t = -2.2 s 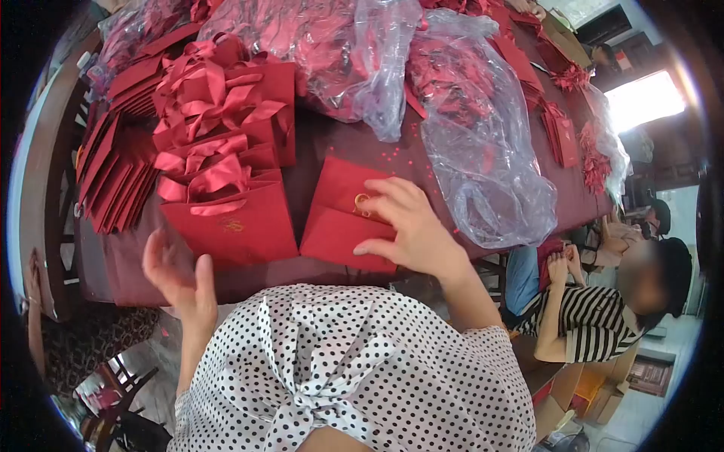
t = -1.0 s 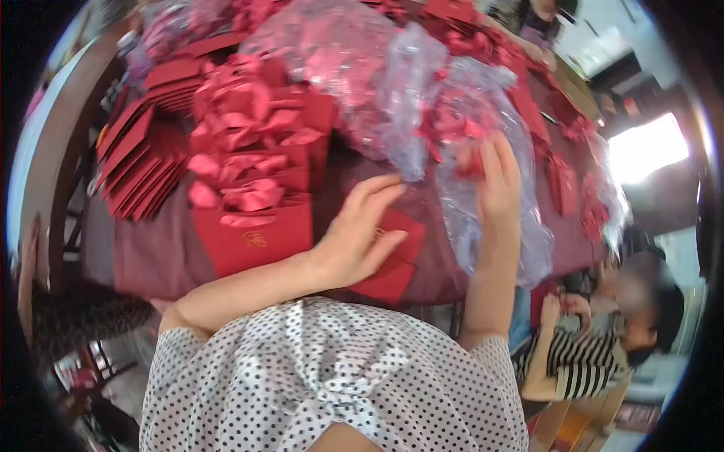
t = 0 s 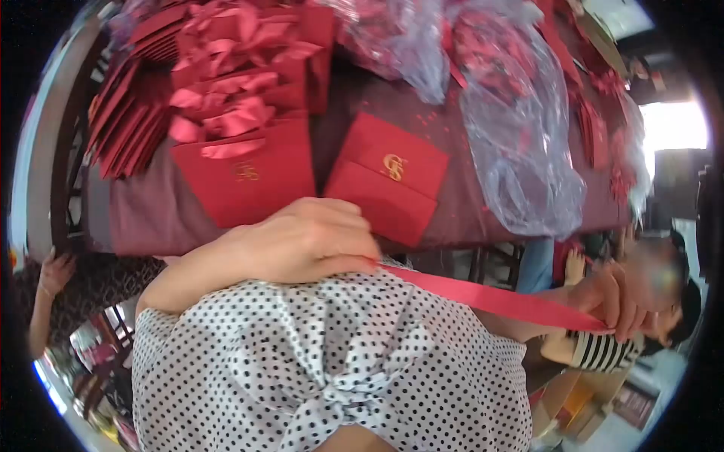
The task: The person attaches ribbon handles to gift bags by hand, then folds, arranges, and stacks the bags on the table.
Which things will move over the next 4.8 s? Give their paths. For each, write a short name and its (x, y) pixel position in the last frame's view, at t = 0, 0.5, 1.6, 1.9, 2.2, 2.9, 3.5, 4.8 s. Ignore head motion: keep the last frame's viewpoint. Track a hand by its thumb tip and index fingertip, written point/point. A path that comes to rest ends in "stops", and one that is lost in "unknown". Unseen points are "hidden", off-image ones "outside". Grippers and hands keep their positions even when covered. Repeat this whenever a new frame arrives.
red gift bag with gold logo: (387, 179) (402, 196) (409, 207) (407, 206) (410, 205) (404, 215) (398, 217) (415, 200)
red satin ribbon: (492, 299) (488, 240) hidden hidden hidden hidden (439, 242) (536, 224)
left hand: (367, 273)/(367, 257) (413, 150)/(420, 134) (434, 163)/(426, 170) (435, 151)/(429, 158) (435, 152)/(428, 159) (427, 163)/(413, 164) (413, 185)/(414, 177) (394, 166)/(375, 151)
right hand: (651, 327)/(645, 333) (492, 191)/(490, 177) (447, 169)/(456, 162) (447, 164)/(455, 157) (460, 162)/(468, 156) (444, 187)/(447, 180) (436, 187)/(444, 169) (587, 320)/(596, 301)

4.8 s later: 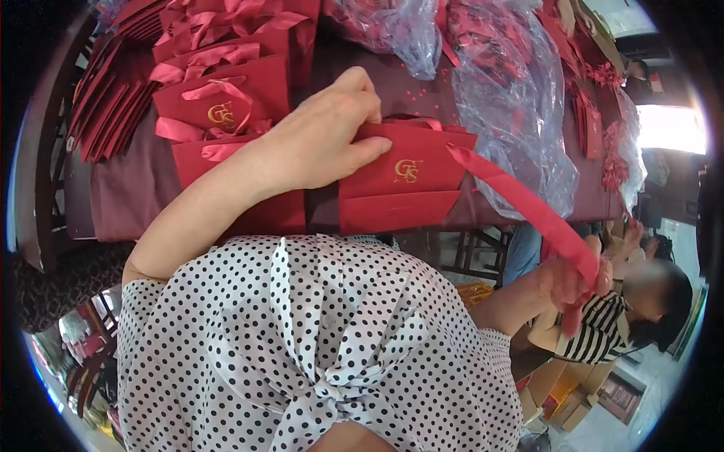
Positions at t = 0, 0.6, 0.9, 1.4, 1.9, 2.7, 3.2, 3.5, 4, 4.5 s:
red gift bag with gold logo: (402, 179) (393, 200) (393, 201) (391, 200) (386, 202) (374, 208) (383, 210) (397, 223) (465, 178) (433, 156)
red satin ribbon: (532, 209) (423, 132) (414, 129) (426, 129) (425, 131) (421, 147) (410, 177) (449, 191) (454, 58) (395, 83)
left hand: (379, 142)/(359, 125) (389, 152)/(377, 162) (393, 155)/(391, 170) (394, 159)/(389, 165) (385, 168)/(377, 165) (381, 172)/(388, 166) (398, 149)/(397, 137) (423, 194)/(415, 188) (418, 38)/outside (414, 122)/(394, 123)
right hand: (584, 314)/(593, 294) (411, 171)/(408, 163) (421, 171)/(416, 167) (405, 176)/(415, 177) (404, 175)/(411, 179) (379, 194)/(395, 181) (408, 225)/(414, 214) (424, 242)/(431, 229) (523, 119)/(504, 114) (445, 25)/(449, 25)

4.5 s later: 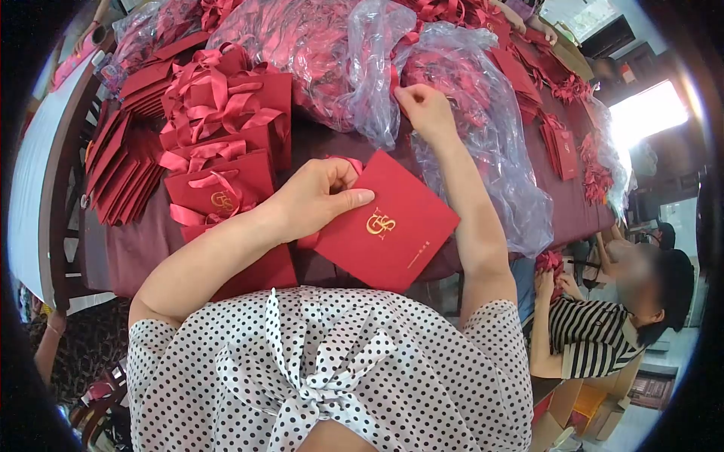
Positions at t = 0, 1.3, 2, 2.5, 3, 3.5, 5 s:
red gift bag with gold logo: (387, 223) (347, 244) (346, 243) (358, 242) (345, 256) (343, 253) (338, 266)
red satin ribbon: (396, 84) (396, 171) (397, 183) (442, 169) (393, 180) (429, 180) (389, 190)
left hand: (367, 197)/(352, 200) (360, 201)/(367, 202) (362, 202)/(357, 203) (370, 205)/(368, 204) (369, 215)/(361, 216) (362, 215)/(361, 218) (358, 231)/(359, 236)
right hand: (398, 93)/(404, 90) (385, 194)/(385, 191) (377, 207)/(383, 206) (412, 197)/(415, 191) (376, 209)/(380, 204) (449, 213)/(457, 204) (368, 240)/(381, 223)

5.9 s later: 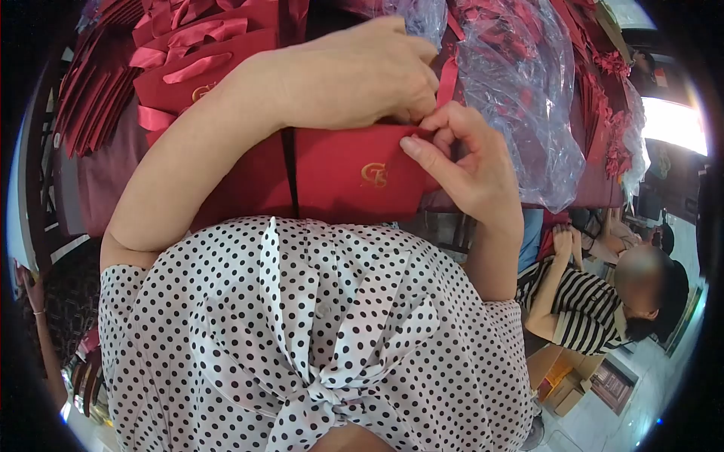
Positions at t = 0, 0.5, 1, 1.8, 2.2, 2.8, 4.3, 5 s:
red gift bag with gold logo: (360, 174) (385, 166) (382, 164) (371, 185) (379, 167) (378, 176) (360, 201) (407, 202)
red satin ribbon: (448, 81) (440, 147) (440, 144) (402, 115) (406, 92) (409, 101) (414, 124) (375, 187)
left hand: (406, 115)/(394, 108) (370, 136)/(364, 120) (369, 128)/(354, 112) (388, 145)/(368, 146) (393, 110)/(381, 122) (397, 121)/(391, 130) (359, 159)/(360, 151) (361, 155)/(351, 143)
right hand: (411, 150)/(432, 141) (464, 133)/(472, 115) (457, 111)/(463, 114) (415, 125)/(420, 128) (420, 104)/(430, 108) (420, 110)/(430, 112) (375, 165)/(390, 152) (396, 229)/(396, 200)

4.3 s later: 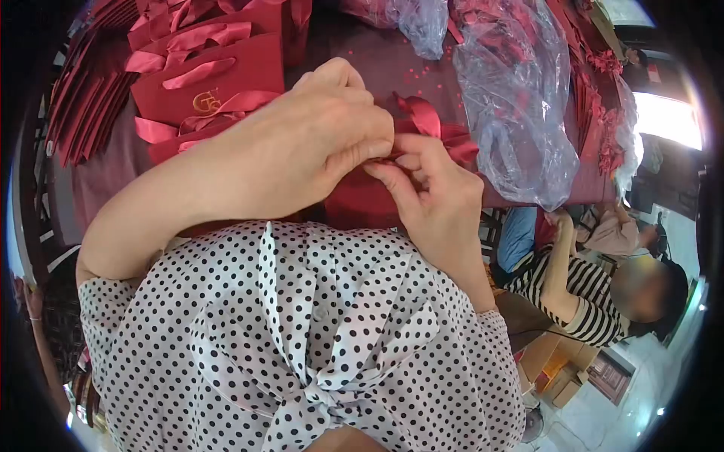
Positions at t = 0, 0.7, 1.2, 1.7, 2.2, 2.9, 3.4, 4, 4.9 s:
red gift bag with gold logo: (368, 198) (422, 194) (399, 223) (425, 179) (221, 216) (198, 111) (178, 26) hidden hidden
red satin ribbon: (422, 116) (390, 178) (399, 193) (442, 108) (193, 120) (184, 69) outside hidden hidden
stack of red gift bags with ribbon handles: (213, 79) (213, 79) (213, 79) (213, 79) (213, 79) (176, 26) (167, 16) (193, 20) (168, 50)
left hand: (368, 151)/(369, 143) (373, 144)/(364, 131) (416, 160)/(410, 147) (293, 50)/outside (182, 255)/(158, 200) (178, 121)/(119, 91) (149, 33)/(124, 26) (158, 9)/(169, 2) (168, 109)/(177, 68)
right hand: (380, 161)/(396, 147) (408, 226)/(409, 193) (405, 261)/(392, 235) (443, 198)/(454, 185) (308, 250)/(354, 99) (232, 98)/(286, 23) (173, 24)/outside (180, 16)/outside (200, 109)/(228, 8)

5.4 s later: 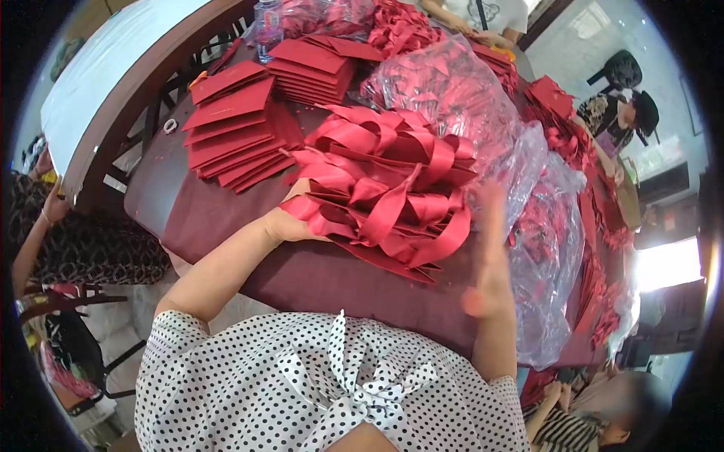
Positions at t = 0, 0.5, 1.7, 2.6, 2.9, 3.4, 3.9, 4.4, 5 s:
stack of red gift bags with ribbon handles: (382, 192) (344, 184) (372, 199) (483, 239) (486, 247) (445, 233) (435, 237) (424, 234) (337, 139)
left hand: (341, 235)/(363, 195) (300, 159)/(354, 170) (354, 214)/(351, 181) (447, 265)/(449, 180) (443, 272)/(452, 198) (403, 246)/(414, 181) (412, 248)/(418, 186) (412, 248)/(410, 187) (338, 145)/(330, 141)
right hand: (426, 275)/(483, 172) (341, 266)/(366, 108) (381, 213)/(385, 148) (476, 266)/(486, 235) (458, 277)/(485, 240) (463, 309)/(465, 270) (436, 233)/(448, 158) (452, 244)/(472, 200) (352, 144)/(352, 116)

